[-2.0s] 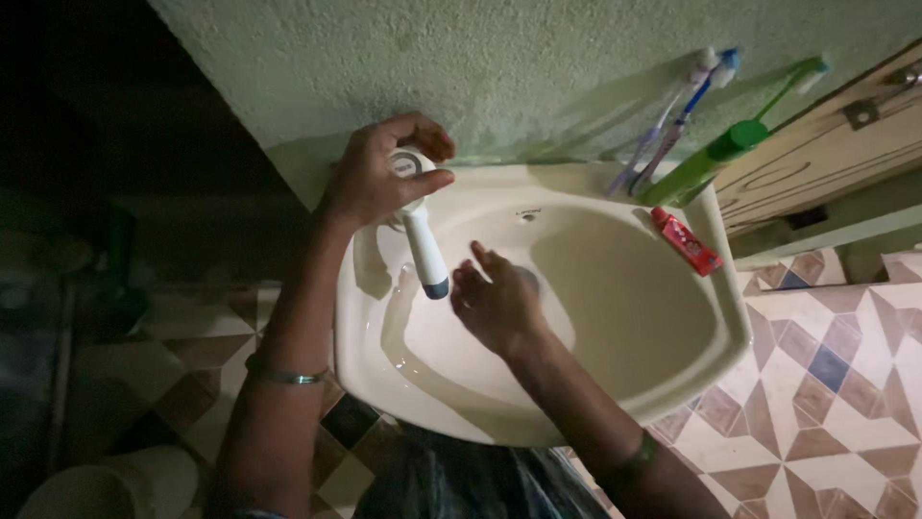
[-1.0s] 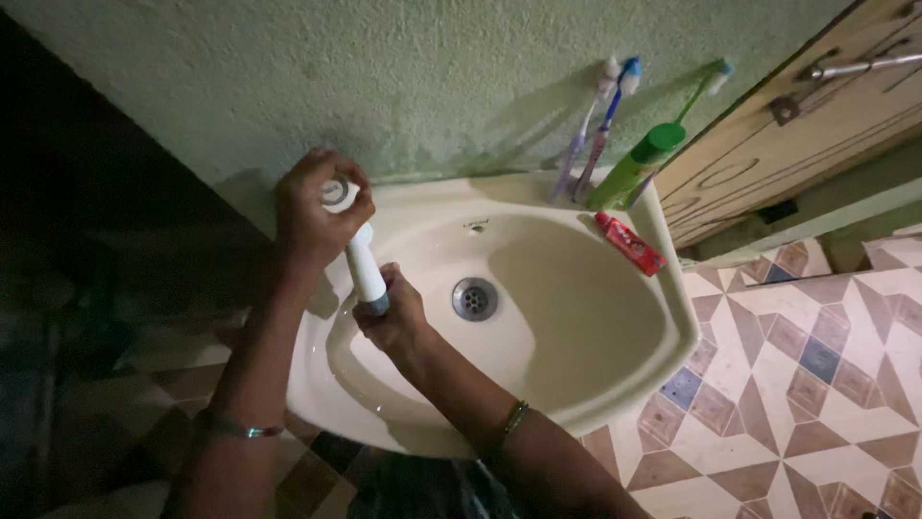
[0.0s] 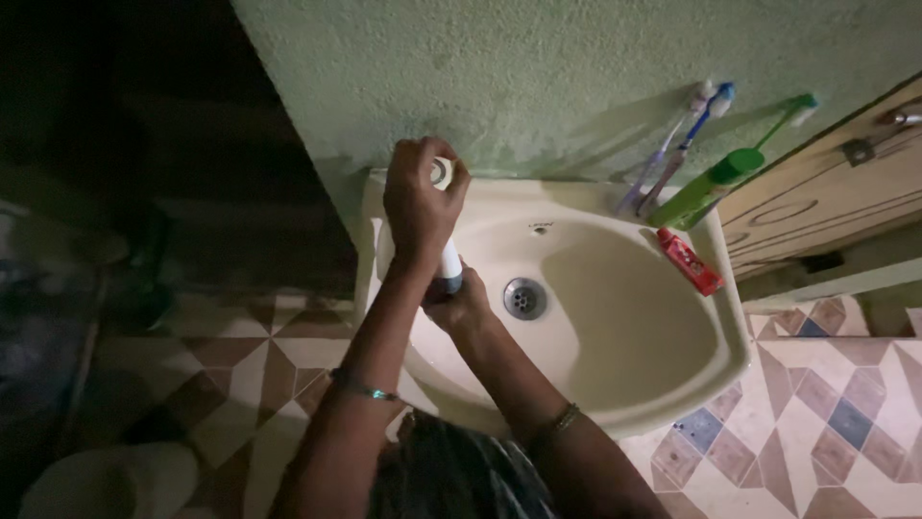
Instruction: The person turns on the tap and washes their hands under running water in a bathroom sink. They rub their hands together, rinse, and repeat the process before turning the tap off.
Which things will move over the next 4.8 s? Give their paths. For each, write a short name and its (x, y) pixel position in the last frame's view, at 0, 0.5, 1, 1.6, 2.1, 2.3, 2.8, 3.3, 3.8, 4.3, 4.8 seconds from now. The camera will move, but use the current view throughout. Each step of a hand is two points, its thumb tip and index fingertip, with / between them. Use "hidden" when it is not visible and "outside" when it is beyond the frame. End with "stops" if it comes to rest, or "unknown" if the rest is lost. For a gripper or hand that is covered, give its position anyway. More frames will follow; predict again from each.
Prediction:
left hand: (458, 162)/(446, 157) (452, 164)/(458, 163) (416, 318)/(392, 261) (398, 291)/(398, 242) (398, 276)/(405, 229) (403, 343)/(406, 295) (512, 387)/(514, 353) (512, 305)/(522, 320) (445, 335)/(448, 291) (415, 294)/(433, 287) (437, 341)/(442, 306)
right hand: (455, 258)/(436, 248) (461, 177)/(437, 158) (430, 291)/(425, 230) (464, 280)/(464, 289) (496, 239)/(471, 239) (458, 270)/(439, 273) (645, 373)/(636, 367) (490, 401)/(473, 361) (432, 377)/(409, 358) (583, 362)/(583, 307) (512, 314)/(498, 265)

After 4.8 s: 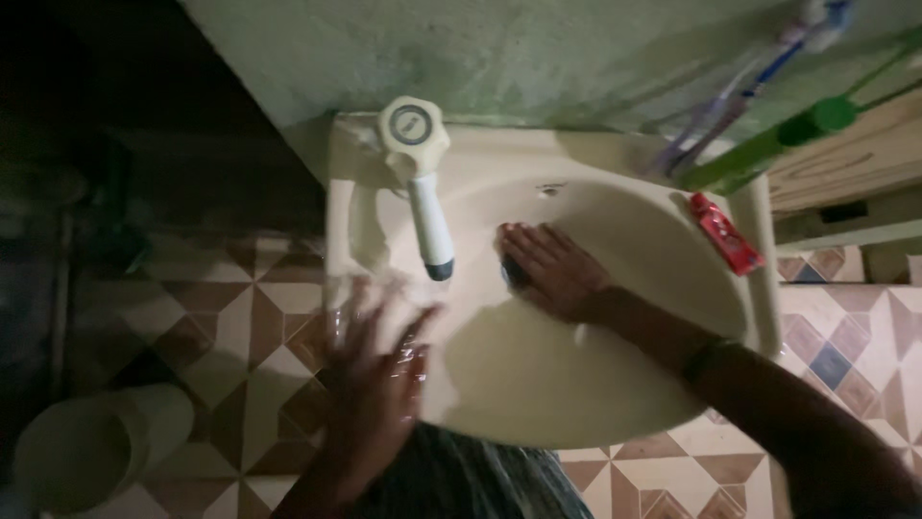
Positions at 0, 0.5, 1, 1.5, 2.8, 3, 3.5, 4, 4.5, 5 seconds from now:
white tap knob: (412, 127) (412, 127) (412, 127) (412, 127) (412, 127) (412, 127) (412, 127) (432, 105) (427, 115) (423, 115)
left hand: (425, 345)/(431, 307) (357, 307)/(318, 257) (332, 324)/(316, 256) (372, 242)/(338, 177) (492, 232)/(497, 241) (692, 357)/(700, 355) (481, 182)/(433, 135) (466, 113)/(443, 91) (467, 130)/(454, 103) (468, 130)/(451, 98)
right hand: (516, 293)/(503, 236) (432, 431)/(409, 347) (486, 268)/(469, 268) (507, 205)/(514, 246) (593, 382)/(614, 373) (688, 362)/(728, 355) (776, 330)/(784, 305) (756, 324)/(809, 308) (493, 266)/(467, 256) (516, 201)/(533, 222)

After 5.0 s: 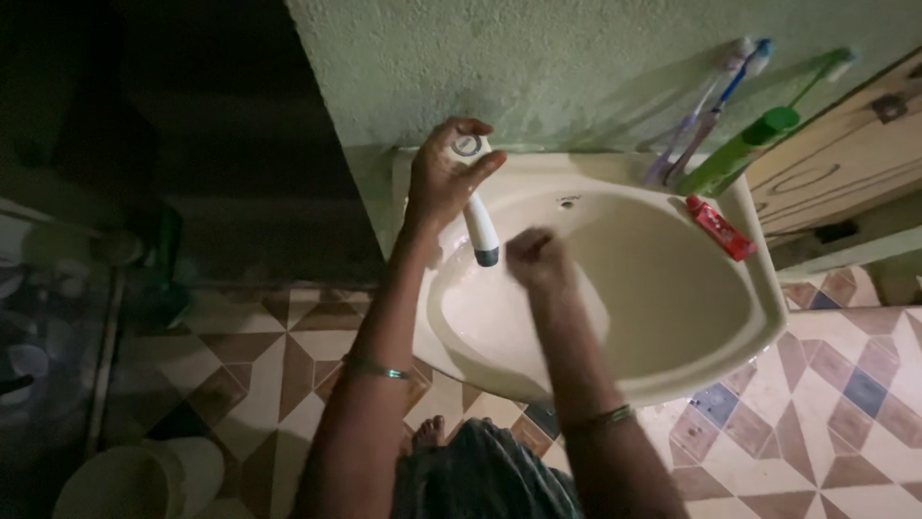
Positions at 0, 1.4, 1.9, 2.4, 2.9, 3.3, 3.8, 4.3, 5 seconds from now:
left hand: (500, 157)/(486, 135) (416, 274)/(421, 220) (422, 289)/(384, 242) (436, 231)/(446, 219) (451, 229)/(453, 235) (598, 272)/(601, 281) (691, 263)/(682, 263) (474, 251)/(479, 248) (478, 309)/(473, 272)
right hand: (531, 224)/(547, 240) (429, 147)/(421, 147) (503, 226)/(512, 212) (557, 366)/(546, 363) (720, 338)/(752, 324) (743, 307)/(740, 288) (749, 232)/(724, 226) (646, 370)/(649, 346) (445, 366)/(446, 352)

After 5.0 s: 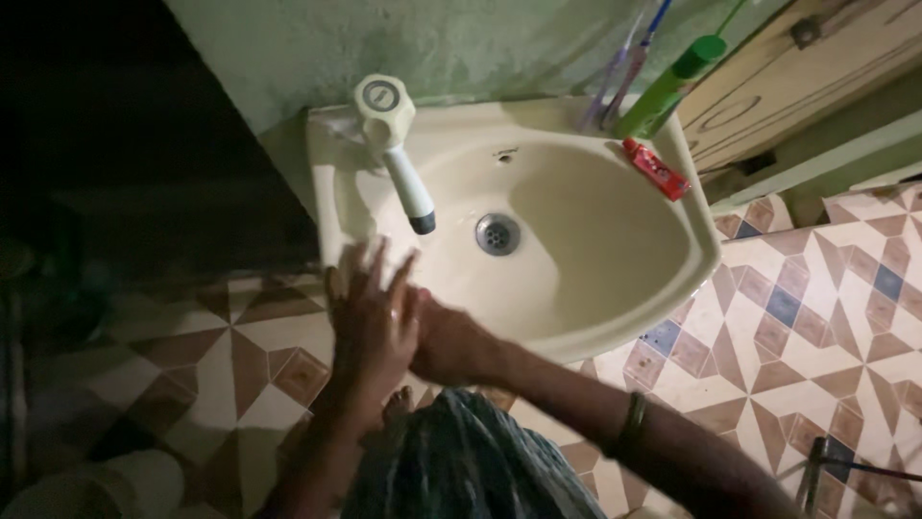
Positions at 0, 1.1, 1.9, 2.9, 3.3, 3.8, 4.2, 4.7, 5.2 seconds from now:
left hand: (419, 290)/(410, 251) (409, 274)/(401, 225) (401, 279)/(404, 234) (538, 297)/(525, 239) (498, 262)/(506, 211) (464, 282)/(473, 232) (554, 334)/(573, 304) (498, 270)/(496, 219) (470, 268)/(463, 250)
right hand: (391, 355)/(393, 338) (554, 316)/(547, 271) (446, 227)/(440, 228) (588, 302)/(574, 290) (590, 300)/(578, 287) (590, 307)/(579, 300) (584, 312)/(579, 306) (572, 292)/(567, 290) (548, 199)/(524, 199)

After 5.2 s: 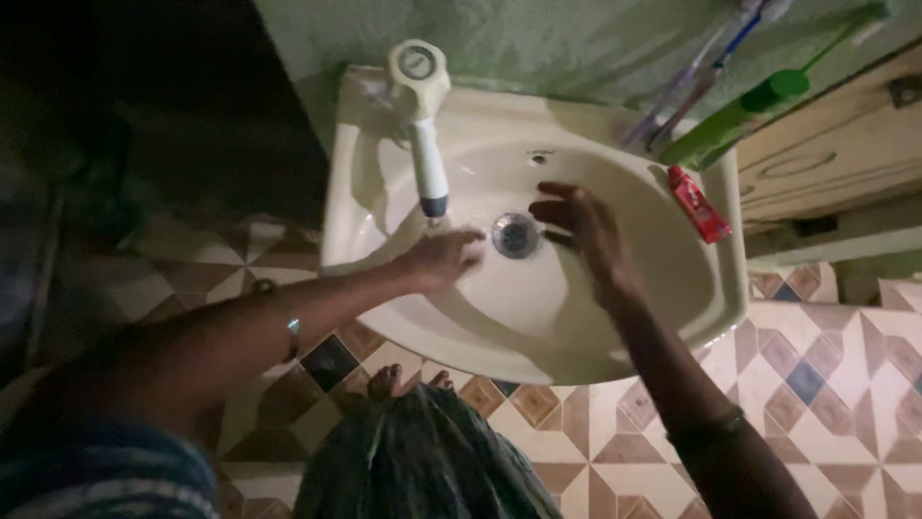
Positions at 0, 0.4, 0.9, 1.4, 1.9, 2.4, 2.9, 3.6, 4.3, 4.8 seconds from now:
left hand: (478, 261)/(476, 241) (398, 258)/(406, 220) (409, 185)/(438, 191) (426, 213)/(443, 215) (384, 244)/(357, 199) (446, 87)/(438, 40) (451, 99)/(441, 75) (427, 140)/(397, 88) (444, 167)/(453, 180) (404, 256)/(399, 215)
right hand: (571, 204)/(546, 199) (421, 215)/(403, 218) (524, 168)/(539, 128) (496, 185)/(546, 128) (439, 206)/(429, 205) (496, 106)/(458, 112) (420, 153)/(411, 177) (474, 209)/(474, 216) (536, 207)/(524, 188) (445, 224)/(438, 217)

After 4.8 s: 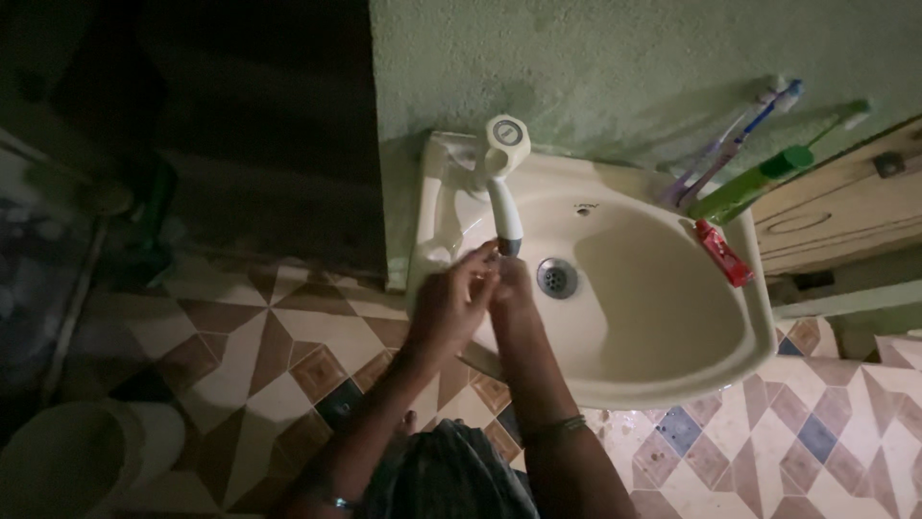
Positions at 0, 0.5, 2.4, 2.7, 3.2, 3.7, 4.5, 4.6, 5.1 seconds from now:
white tap knob: (507, 136) (515, 132) (531, 119) stops
left hand: (497, 273)/(491, 238) (545, 147)/(531, 110) (459, 299)/(419, 263) (518, 306)/(518, 259) (486, 210)/(487, 218) (647, 357)/(655, 338) (625, 361)/(626, 342) (620, 336)/(621, 333) (484, 205)/(486, 209)
right hand: (500, 252)/(493, 246) (578, 132)/(565, 103) (478, 292)/(471, 309) (635, 355)/(631, 341) (596, 351)/(620, 371) (620, 355)/(637, 367) (691, 340)/(703, 347) (721, 321)/(731, 316) (652, 359)/(691, 366)

